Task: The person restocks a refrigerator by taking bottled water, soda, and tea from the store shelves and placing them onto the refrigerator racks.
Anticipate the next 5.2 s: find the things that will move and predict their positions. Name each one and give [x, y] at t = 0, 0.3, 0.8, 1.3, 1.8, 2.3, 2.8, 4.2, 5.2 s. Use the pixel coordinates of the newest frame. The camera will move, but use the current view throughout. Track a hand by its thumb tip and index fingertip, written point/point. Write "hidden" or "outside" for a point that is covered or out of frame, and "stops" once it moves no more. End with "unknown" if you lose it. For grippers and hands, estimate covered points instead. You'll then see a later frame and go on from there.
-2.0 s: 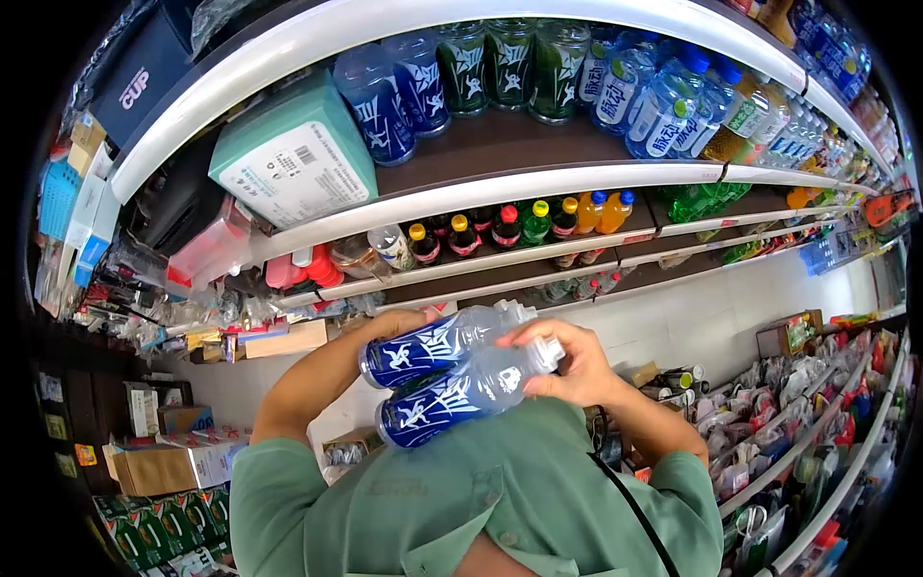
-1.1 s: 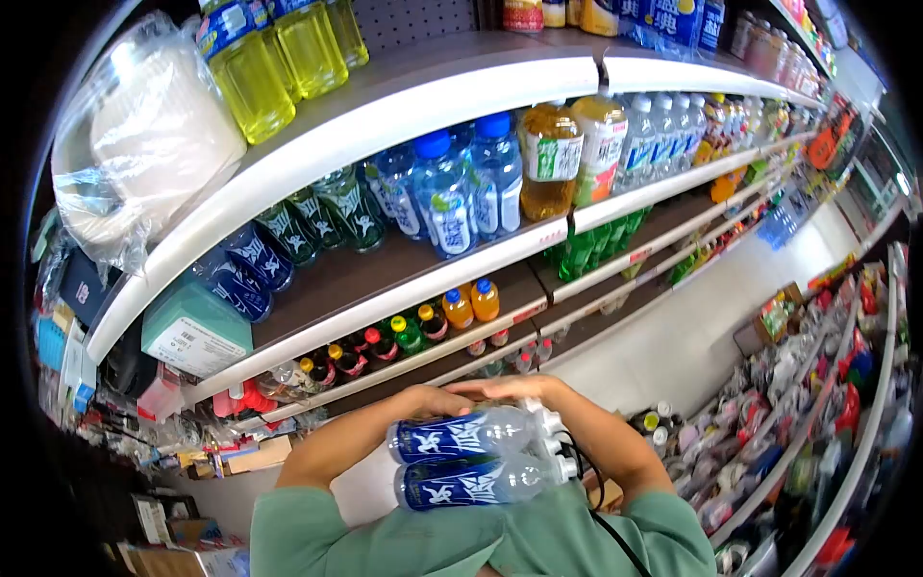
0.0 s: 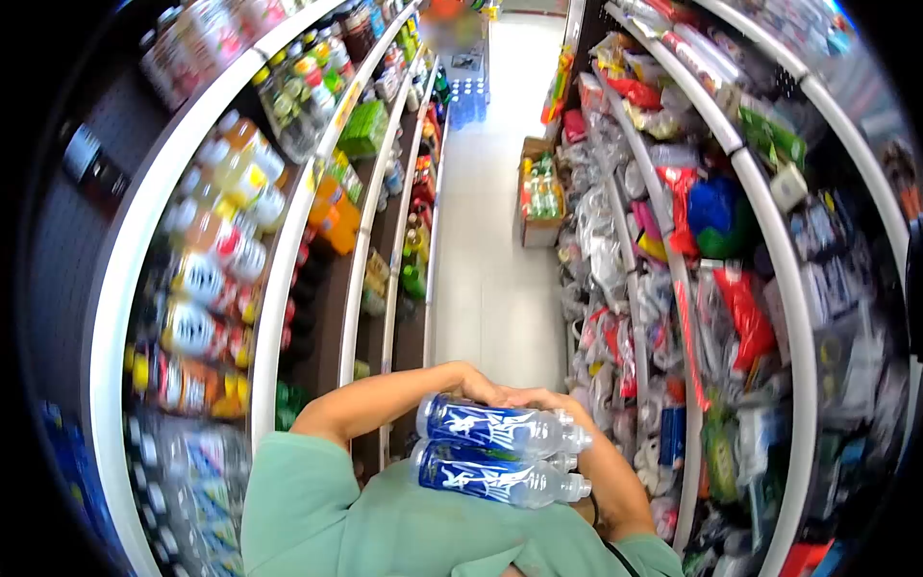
blue-label sports drink bottle: [495, 477] [486, 356] [505, 204] [490, 115] [476, 68] [512, 21] [537, 6] outside outside
blue-label sports drink bottle: [498, 427] [483, 306] [492, 177] [481, 101] [467, 62] [513, 18] [542, 5] outside outside
green-label sports drink bottle: [498, 454] [478, 333] hidden hidden hidden hidden [538, 5] outside outside
left hand: [499, 413]/[518, 406] [491, 282]/[494, 307] [484, 151]/[493, 182] [477, 85]/[480, 107] [468, 52]/[470, 66] [516, 10]/[517, 24] outside/[552, 8] outside unknown
right hand: [511, 401]/[486, 402] [483, 256]/[473, 283] [491, 133]/[489, 143] [482, 78]/[473, 84] [463, 34]/[464, 39] [512, 11]/[510, 14] [545, 2]/[545, 5] outside outside

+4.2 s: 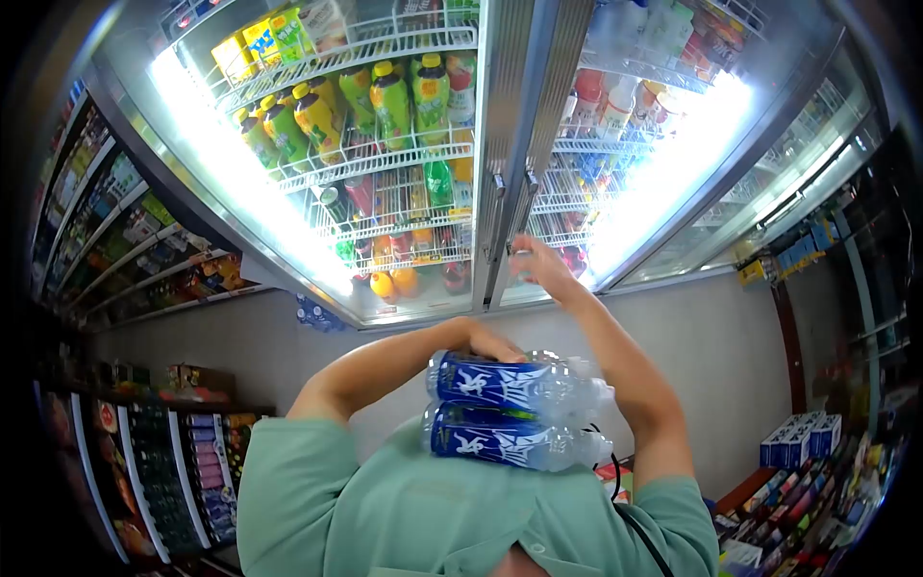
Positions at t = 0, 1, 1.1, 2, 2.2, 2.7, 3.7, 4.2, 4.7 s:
blue-label sports drink bottle: [512, 440] [507, 512] [506, 518] [584, 439] [662, 395] [675, 196] hidden hidden hidden
blue-label sports drink bottle: [515, 385] [469, 468] [464, 476] [558, 388] [579, 373] [559, 338] [574, 385] [584, 336] [612, 263]
green-label sports drink bottle: [505, 415] [498, 488] [497, 494] [579, 414] [583, 398] [592, 360] [613, 383] [614, 357] [620, 325]
glass refrigerator door: [642, 159] [634, 203] [645, 217] [773, 199] stops
right hand: [510, 265]/[514, 247] [531, 243]/[548, 262] [558, 272]/[570, 291] [676, 415]/[666, 397] [698, 376]/[680, 363] [723, 205]/[718, 201] [496, 152]/[505, 147] [622, 249]/[593, 259] [638, 209]/[627, 204]

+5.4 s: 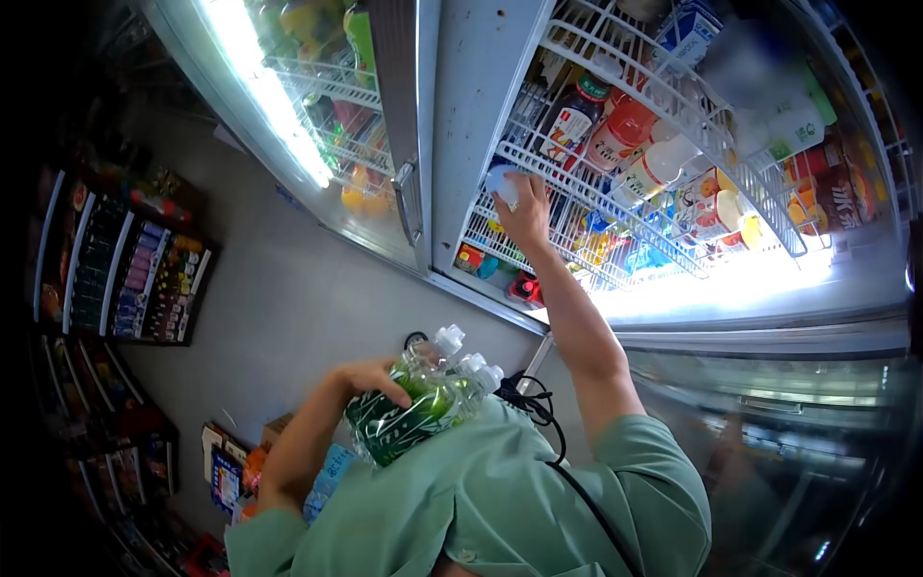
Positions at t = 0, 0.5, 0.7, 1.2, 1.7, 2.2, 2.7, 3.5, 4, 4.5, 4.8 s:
green-label sports drink bottle: [425, 418] [411, 420] [414, 415] [452, 368] [549, 207] hidden hidden hidden hidden hidden hidden
green-label sports drink bottle: [450, 384] [435, 376] [442, 370] [424, 355] [405, 338] [390, 361] [445, 323] [537, 196] hidden hidden hidden
green-label sports drink bottle: [404, 381] [388, 379] [393, 373] [391, 356] [359, 330] [345, 365] [398, 328] [389, 349] [346, 378] [400, 335] [464, 317]
left hand: [408, 403]/[436, 368] [393, 406]/[416, 361] [397, 402]/[427, 356] [391, 353]/[425, 346] [361, 325]/[400, 309] [337, 364]/[375, 339] [381, 314]/[436, 304] [386, 359]/[398, 305] [344, 387]/[347, 334] [398, 342]/[413, 298] [466, 313]/[471, 283]
right hand: [499, 195]/[511, 175] [483, 196]/[508, 203] [471, 334]/[487, 353] [496, 336]/[494, 320] [537, 217]/[554, 205] [547, 156]/[558, 154] [479, 265]/[475, 280] [523, 206]/[551, 184] [533, 166]/[545, 159] [473, 292]/[469, 286] [463, 331]/[465, 296]

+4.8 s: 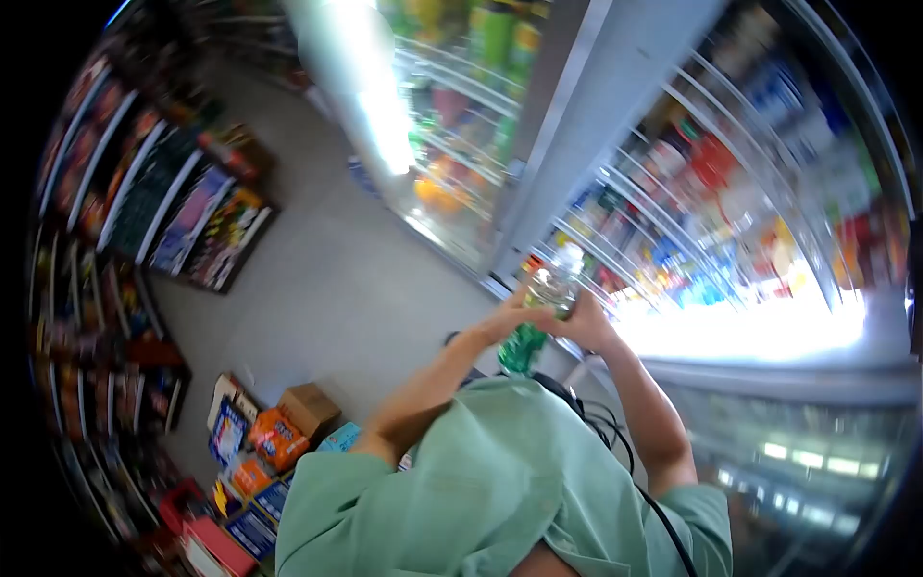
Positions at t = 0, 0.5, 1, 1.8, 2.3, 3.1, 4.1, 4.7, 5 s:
green-label sports drink bottle: [539, 312] [614, 215] [607, 206] hidden hidden hidden hidden hidden hidden
glass refrigerator door: [764, 469] [764, 469] [764, 469] [764, 469] [764, 469] [764, 469] [764, 469] [697, 469] [676, 401]
left hand: [543, 308]/[548, 283] [452, 310]/[464, 310] [428, 329]/[440, 331] [427, 335]/[435, 339] [402, 412]/[403, 414] [410, 431]/[412, 434] [330, 438]/[337, 439] [308, 428]/[317, 431] [284, 400]/[294, 405]
right hand: [540, 323]/[546, 291] [601, 222]/[636, 212] [593, 219]/[621, 205] [598, 202]/[624, 198] [582, 261]/[599, 250] [599, 196]/[619, 194] [525, 453]/[534, 449] [451, 430]/[459, 426] [437, 383]/[448, 384]

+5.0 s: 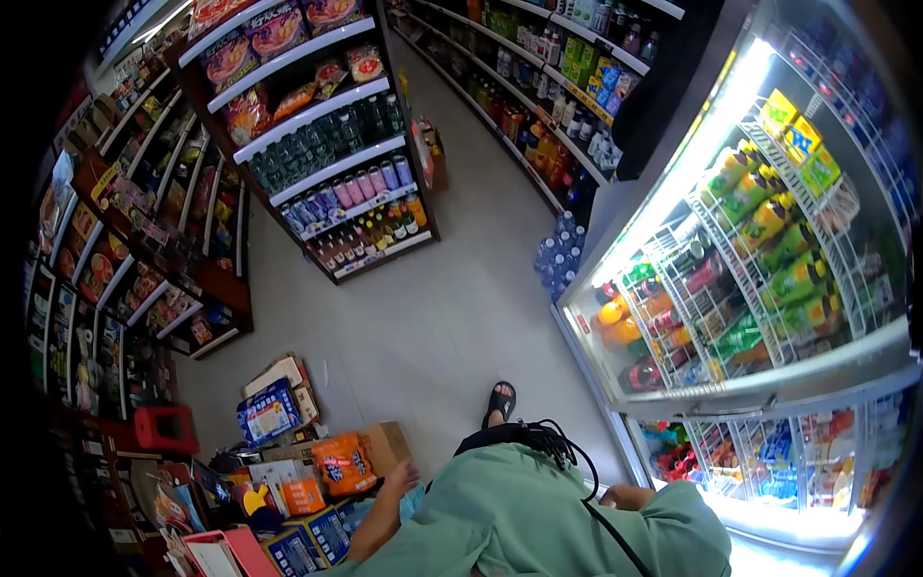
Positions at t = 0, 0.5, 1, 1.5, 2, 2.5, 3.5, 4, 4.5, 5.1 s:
green tea bottle: hidden hidden hidden hidden hidden hidden [460, 37] [460, 37] [457, 33] [407, 45]
left hand: [408, 458]/[411, 464] [410, 330]/[409, 338] [406, 227]/[405, 238] [436, 156]/[435, 167] [441, 131]/[441, 137] [408, 74]/[410, 80] [384, 52]/[384, 55] [434, 30]/[434, 32] [445, 25]/[444, 22] [408, 29]/[412, 33]
right hand: [590, 505]/[592, 506] [592, 390]/[602, 394] [509, 184]/[515, 192] [533, 142]/[541, 147] [492, 91]/[496, 96] [470, 63]/[474, 66] [451, 49]/[452, 51] [428, 39]/[432, 42] [422, 40]/[425, 43] [463, 24]/[466, 27]

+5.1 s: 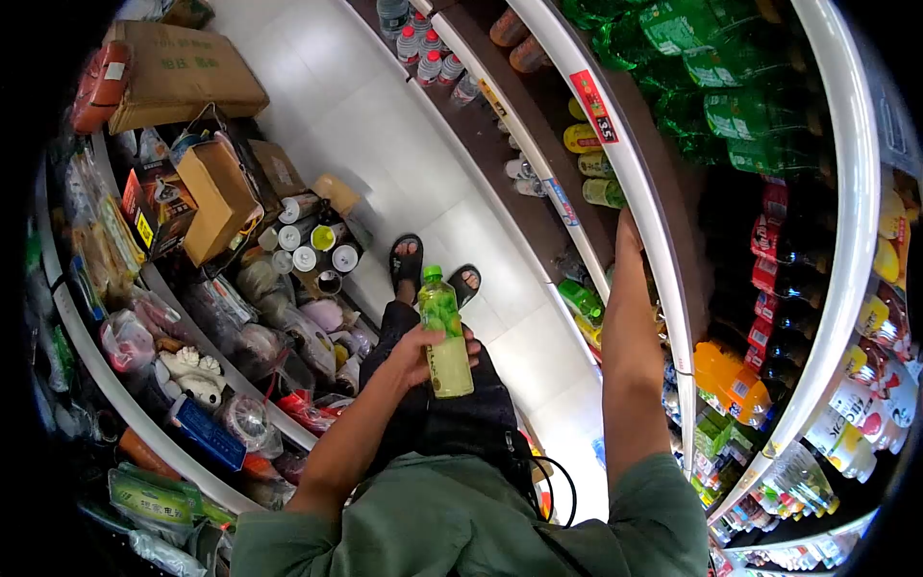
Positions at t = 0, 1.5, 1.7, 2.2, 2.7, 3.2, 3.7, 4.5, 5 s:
green tea bottle: [444, 335] [331, 411] [329, 388] [427, 347] [593, 460] [648, 511] [658, 519] [668, 525] hidden
green tea bottle: hidden [389, 421] [388, 410] [507, 419] [622, 525] [648, 557] [653, 558] [653, 551] [630, 569]
green tea bottle: [603, 192] hidden [601, 200] [525, 514] [617, 506] [650, 544] [657, 544] [662, 544] [640, 562]
left hand: [445, 326]/[461, 318] [308, 397]/[400, 368] [290, 400]/[400, 358] [443, 406]/[514, 375] [638, 520]/[642, 496] [677, 547]/[656, 545] [681, 542]/[653, 553] [674, 545]/[653, 548] [651, 562]/[630, 567]
right hand: [654, 212]/[652, 199] [606, 186]/[623, 183] [596, 216]/[612, 202] [615, 493]/[613, 476] [700, 507]/[694, 487] [644, 555]/[645, 542] [631, 558]/[632, 548] [655, 560]/[654, 558] [642, 576]/[641, 574]

